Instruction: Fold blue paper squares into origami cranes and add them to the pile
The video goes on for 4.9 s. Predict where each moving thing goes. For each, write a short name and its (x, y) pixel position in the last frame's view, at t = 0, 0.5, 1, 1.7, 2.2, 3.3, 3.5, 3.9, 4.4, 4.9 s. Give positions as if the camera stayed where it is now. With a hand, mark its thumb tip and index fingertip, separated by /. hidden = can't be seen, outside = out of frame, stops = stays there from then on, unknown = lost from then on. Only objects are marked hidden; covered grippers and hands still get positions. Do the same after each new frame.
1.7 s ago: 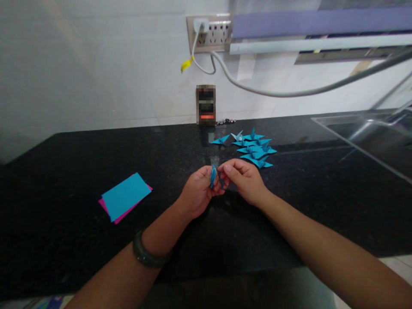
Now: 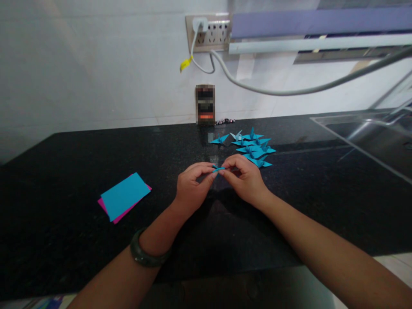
blue origami crane: (218, 170) (219, 174) (218, 180) (217, 179) (215, 177) (220, 176) (220, 176) (221, 178) (220, 181) (215, 178)
left hand: (215, 174)/(217, 173) (217, 173)/(219, 173) (216, 175)/(218, 180) (216, 174)/(214, 171) (209, 176)/(214, 169) (219, 177)/(214, 173) (220, 178)/(217, 176) (223, 176)/(219, 178) (220, 178)/(211, 169) (214, 174)/(203, 167)
right hand: (221, 171)/(222, 171) (221, 172)/(221, 172) (217, 173)/(221, 176) (219, 175)/(216, 172) (220, 178)/(218, 171) (216, 174)/(222, 175) (218, 170)/(222, 174) (215, 172)/(223, 176) (214, 175)/(221, 173) (219, 178)/(215, 177)

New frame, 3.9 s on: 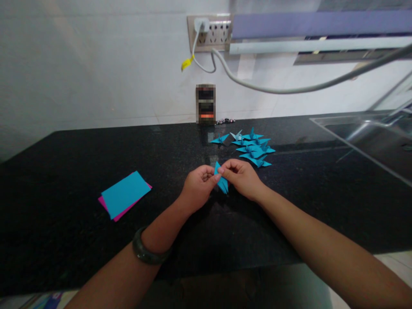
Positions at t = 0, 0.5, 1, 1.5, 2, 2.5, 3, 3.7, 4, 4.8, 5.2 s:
blue origami crane: (221, 177) (220, 180) (215, 177) (221, 168) (217, 170) (217, 171) (219, 171) (219, 172) (219, 172) (216, 172) (216, 174)
left hand: (223, 175)/(219, 177) (221, 177)/(211, 168) (215, 173)/(203, 166) (222, 174)/(218, 172) (220, 176)/(216, 174) (219, 177)/(217, 176) (221, 176)/(218, 172) (220, 176)/(220, 175) (218, 173)/(220, 176) (221, 175)/(219, 173) (218, 175)/(218, 178)
right hand: (215, 171)/(223, 175) (214, 174)/(221, 172) (219, 177)/(215, 176) (219, 171)/(223, 175) (219, 171)/(222, 167) (220, 171)/(221, 168) (220, 171)/(223, 171) (224, 174)/(220, 178) (224, 176)/(219, 179) (217, 175)/(221, 176) (216, 177)/(220, 177)

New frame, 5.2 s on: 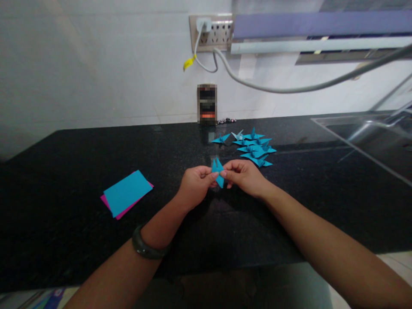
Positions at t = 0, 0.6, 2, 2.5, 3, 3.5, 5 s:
blue origami crane: (218, 173) (214, 169) (217, 174) (218, 180) (218, 185) (220, 182) (216, 177)
left hand: (220, 174)/(220, 177) (217, 170)/(214, 173) (218, 170)/(218, 174) (220, 172)/(219, 183) (226, 176)/(221, 188) (224, 177)/(224, 178) (222, 172)/(218, 176)

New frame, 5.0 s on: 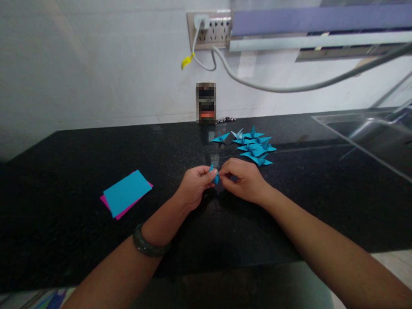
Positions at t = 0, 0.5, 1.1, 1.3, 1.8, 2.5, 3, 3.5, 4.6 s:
blue origami crane: (215, 177) (214, 174) (219, 171) (219, 173) (221, 176) (220, 174) (220, 172) (219, 168) (219, 166)
left hand: (221, 172)/(217, 175) (219, 172)/(215, 175) (218, 170)/(215, 171) (220, 171)/(216, 171) (221, 172)/(215, 181) (219, 169)/(213, 182) (219, 169)/(213, 179) (217, 168)/(213, 176) (212, 163)/(211, 174)
right hand: (223, 177)/(221, 180) (218, 179)/(222, 182) (221, 163)/(221, 174) (217, 174)/(221, 180) (220, 172)/(223, 173) (222, 169)/(225, 165) (222, 168)/(224, 165) (223, 167)/(224, 162) (225, 167)/(226, 161)

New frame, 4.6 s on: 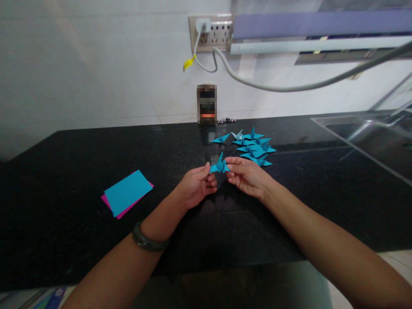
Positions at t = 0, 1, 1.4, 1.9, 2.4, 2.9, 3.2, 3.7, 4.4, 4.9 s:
blue origami crane: (220, 166) (219, 169) (219, 164) (220, 160) (220, 162) (219, 163) (220, 163) (217, 166) (226, 144) (228, 143)
left hand: (213, 163)/(212, 174) (215, 167)/(211, 175) (210, 168)/(211, 172) (210, 165)/(209, 169) (209, 164)/(206, 168) (205, 166)/(205, 169) (205, 166)/(204, 169) (204, 166)/(204, 168) (197, 162)/(198, 164) (198, 162)/(199, 164)
right hand: (226, 167)/(227, 161) (224, 168)/(225, 162) (228, 161)/(229, 156) (229, 160)/(231, 154) (230, 158)/(232, 153) (230, 158)/(234, 154) (230, 158)/(235, 154) (228, 167)/(228, 165) (229, 136)/(232, 134) (231, 137)/(235, 133)

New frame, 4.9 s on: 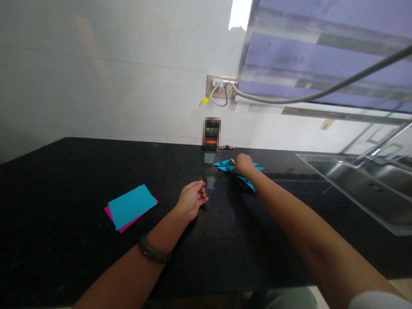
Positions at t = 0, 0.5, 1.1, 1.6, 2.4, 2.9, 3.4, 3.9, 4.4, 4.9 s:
flat blue paper square: (131, 206) (131, 206) (131, 206) (138, 204) (136, 205) (134, 204) (131, 202) (131, 202) (131, 203) (208, 181)
left hand: (203, 183)/(204, 185) (207, 181)/(207, 185) (152, 218)/(148, 201) (155, 210)/(144, 207) (153, 206)/(144, 207) (153, 210)/(146, 204) (144, 200)/(139, 206) (150, 201)/(141, 205) (143, 200)/(139, 204) (215, 192)/(216, 193)
right hand: (231, 163)/(234, 160) (227, 177)/(224, 178) (219, 187)/(216, 189) (219, 186)/(216, 188) (219, 186)/(216, 188) (219, 187)/(216, 189) (218, 187)/(215, 190) (219, 188)/(215, 190) (219, 187)/(216, 189) (226, 171)/(214, 184)

